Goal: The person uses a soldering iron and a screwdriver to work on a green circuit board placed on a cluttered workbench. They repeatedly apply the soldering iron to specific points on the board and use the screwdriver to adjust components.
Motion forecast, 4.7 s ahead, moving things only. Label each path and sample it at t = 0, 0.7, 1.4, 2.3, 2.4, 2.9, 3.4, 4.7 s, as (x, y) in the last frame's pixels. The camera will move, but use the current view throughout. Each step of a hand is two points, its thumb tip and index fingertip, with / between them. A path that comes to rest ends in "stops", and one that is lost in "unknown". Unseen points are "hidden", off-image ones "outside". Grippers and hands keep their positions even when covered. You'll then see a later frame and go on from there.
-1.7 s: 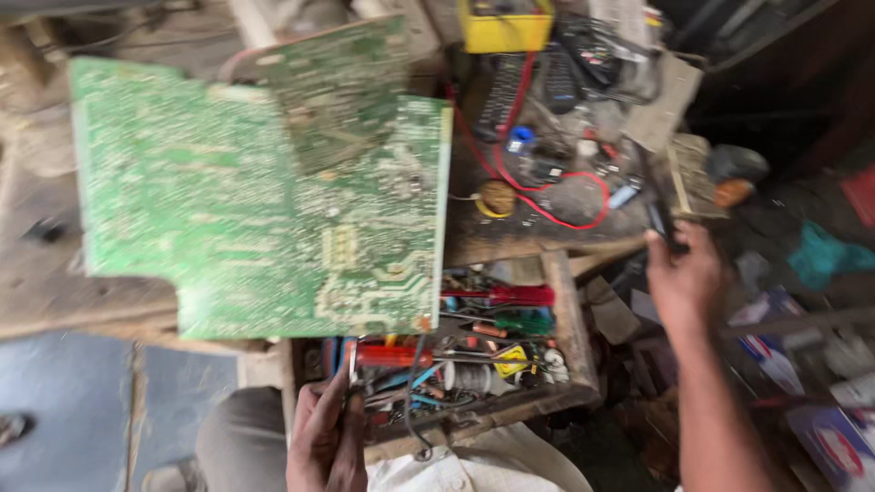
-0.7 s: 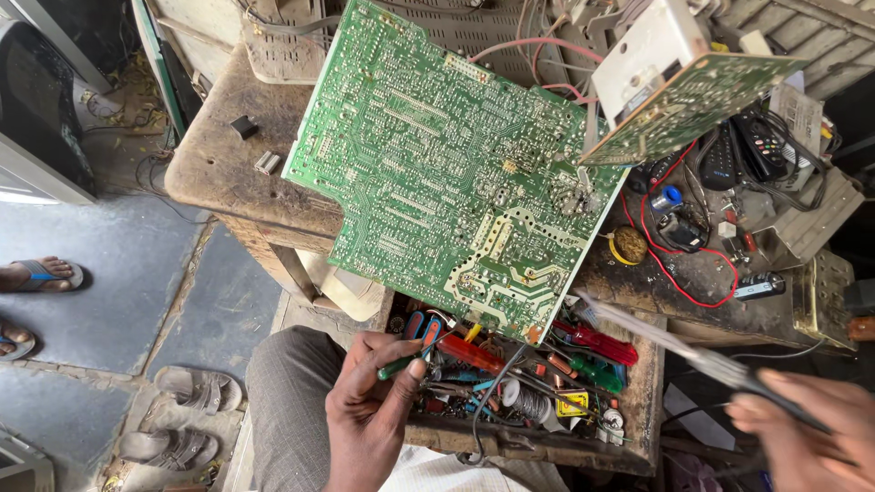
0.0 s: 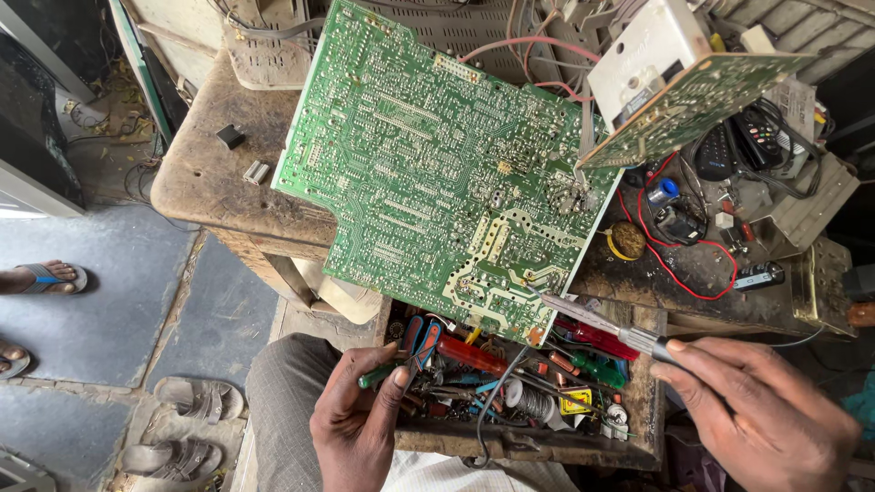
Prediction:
soldering iron with black handle: (645, 343) (616, 347) (649, 317) (634, 318) (635, 318) (758, 376) (715, 373) (623, 346)
small green-handled screwdriver: (387, 370) (451, 316) (443, 303) (429, 308) (425, 310) (408, 310) (404, 314) (423, 314)
left hand: (404, 374)/(397, 353) (470, 321)/(464, 301) (458, 311)/(448, 290) (441, 315)/(434, 295) (440, 315)/(433, 292) (424, 316)/(416, 293) (424, 315)/(416, 293) (439, 320)/(435, 305)
right hand: (667, 368)/(681, 342) (654, 408)/(644, 367) (684, 330)/(682, 308) (668, 322)/(659, 325) (661, 330)/(653, 332) (781, 412)/(783, 400) (742, 401)/(750, 387) (647, 386)/(657, 353)

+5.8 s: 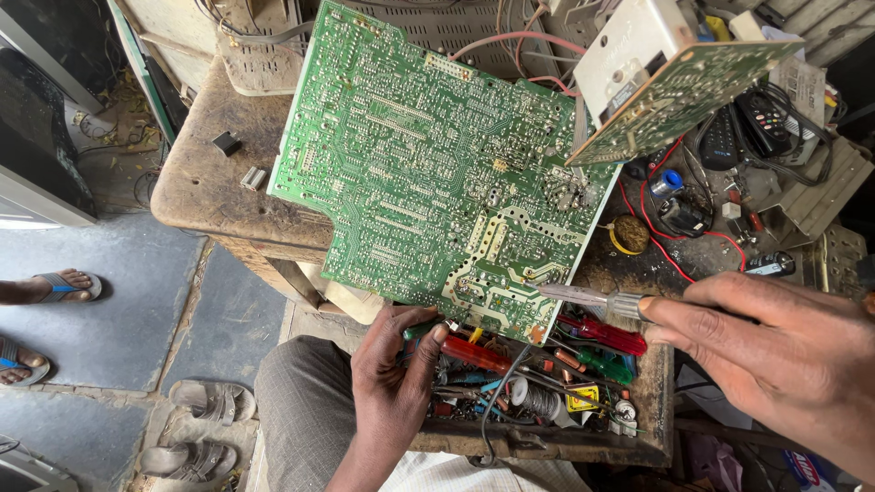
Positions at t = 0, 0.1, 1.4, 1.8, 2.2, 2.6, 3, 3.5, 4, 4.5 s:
soldering iron with black handle: (626, 305) (626, 306) (653, 299) (655, 293) (653, 287) (653, 284) (659, 291) (851, 376) (748, 367) (660, 348)
small green-handled screwdriver: (425, 327) (425, 327) (425, 327) (424, 328) (423, 328) (424, 329) (419, 330) (400, 342) (404, 345) (415, 381)
left hand: (443, 332)/(438, 315) (443, 332)/(438, 315) (441, 333)/(437, 319) (441, 334)/(436, 318) (441, 333)/(435, 319) (442, 334)/(437, 318) (438, 335)/(433, 319) (417, 343)/(409, 324) (420, 346)/(415, 329) (426, 384)/(424, 375)
right hand: (655, 338)/(654, 301) (655, 340)/(654, 301) (692, 305)/(692, 279) (697, 295)/(693, 274) (696, 285)/(685, 271) (696, 289)/(685, 268) (705, 296)/(694, 276) (861, 422)/outside (773, 393)/(785, 378) (687, 365)/(707, 345)

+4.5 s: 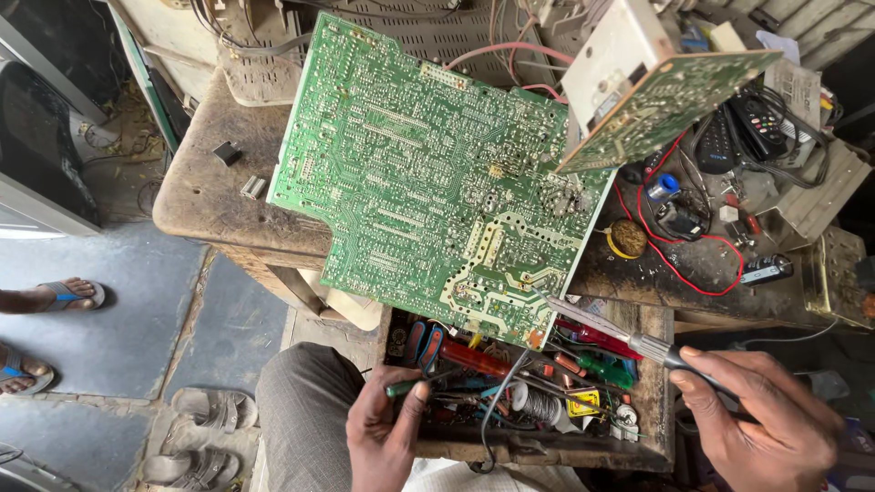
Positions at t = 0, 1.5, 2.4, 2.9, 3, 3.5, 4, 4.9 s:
soldering iron with black handle: (649, 348) (632, 351) (792, 349) (841, 319) (830, 313) (773, 283) stops
small green-handled screwdriver: (413, 384) (418, 386) (410, 387) (411, 380) (418, 378) (547, 417) (599, 351) (562, 323)
left hand: (424, 387)/(422, 378) (427, 390)/(425, 381) (418, 392)/(413, 375) (419, 384)/(414, 369) (426, 382)/(422, 368) (583, 432)/(570, 412) (473, 383)/(452, 353) (402, 337)/(373, 316)
right hand: (680, 365)/(699, 345) (662, 368)/(678, 346) (826, 394)/(834, 380) (855, 329)/(859, 322) (841, 322)/(850, 315) (563, 451)/(582, 387) (610, 384)/(615, 364) (545, 328)/(566, 306)

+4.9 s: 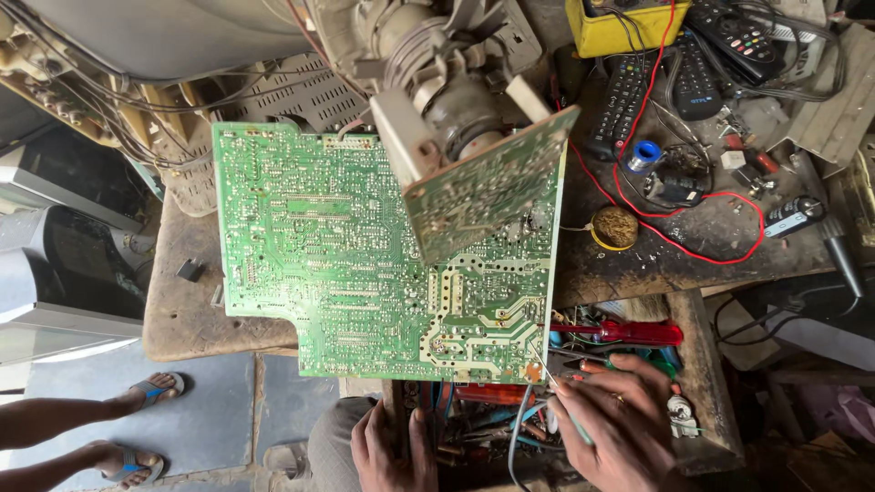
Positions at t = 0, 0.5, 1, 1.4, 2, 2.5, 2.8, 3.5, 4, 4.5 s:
small green-handled screwdriver: (563, 398) (577, 389) (603, 287) (598, 282) (600, 310) (599, 310) (597, 312) (591, 313) (591, 377) (553, 395)
large green circuit board: (394, 254) (394, 254) (394, 254) (394, 259) (394, 269) (394, 269) (392, 272) (395, 271) (387, 277) (383, 281)
left hand: (416, 415)/(380, 404) (412, 418)/(376, 407) (438, 403)/(332, 394) (454, 383)/(334, 372) (445, 401)/(324, 384) (447, 401)/(327, 384) (445, 401)/(328, 386) stops
right hand: (549, 402)/(561, 382) (553, 384)/(571, 361) (583, 300)/(574, 253) (561, 295)/(551, 261) (565, 317)/(559, 283) (568, 317)/(560, 285) (568, 320)/(561, 286) (567, 319)/(560, 284) (569, 392)/(584, 364) (541, 408)/(551, 387)

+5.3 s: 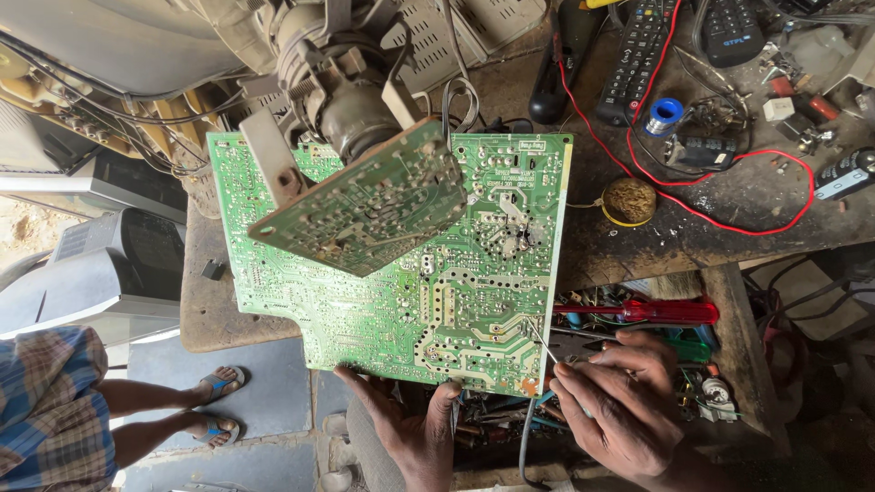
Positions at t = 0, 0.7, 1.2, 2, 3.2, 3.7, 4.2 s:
small green-handled screwdriver: (565, 376) (551, 377) (553, 381) (740, 360) (659, 317) (728, 447) hidden
large green circuit board: (396, 262) (397, 263) (402, 254) (402, 247) (445, 304) (458, 358) (451, 342)
left hand: (450, 385)/(341, 364) (449, 385)/(343, 366) (450, 384)/(342, 362) (450, 377)/(339, 352) (271, 195)/(214, 205) (142, 296)/(169, 234) (70, 313)/(199, 221)
right hand: (549, 380)/(561, 366) (540, 386)/(546, 369) (546, 392)/(552, 375) (692, 330)/(692, 327) (600, 349)/(623, 310) (644, 420)/(672, 404) (658, 435)/(652, 408)

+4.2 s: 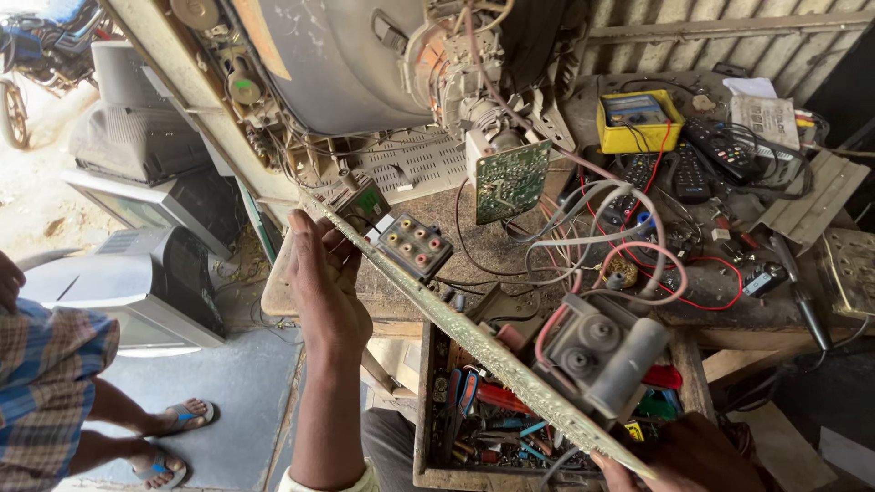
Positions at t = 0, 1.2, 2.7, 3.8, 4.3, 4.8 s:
small green-handled screwdriver: hidden hidden hidden hidden (650, 367) (591, 385)
large green circuit board: (472, 335) (448, 341) (451, 350) (450, 287) (454, 298) (454, 299)
thick reddish-brown cable: (554, 146) (554, 146) (445, 153) (389, 208) stops
left hand: (299, 222)/(339, 213) (283, 178)/(282, 181) (430, 159)/(439, 172) (335, 369)/(334, 364) (400, 414)/(387, 404) (432, 399)/(420, 382)
right hand: (613, 468)/(609, 447) (516, 457)/(490, 435) (477, 448)/(449, 437) (454, 394)/(451, 378) (631, 363)/(642, 346) (592, 397)/(598, 377)

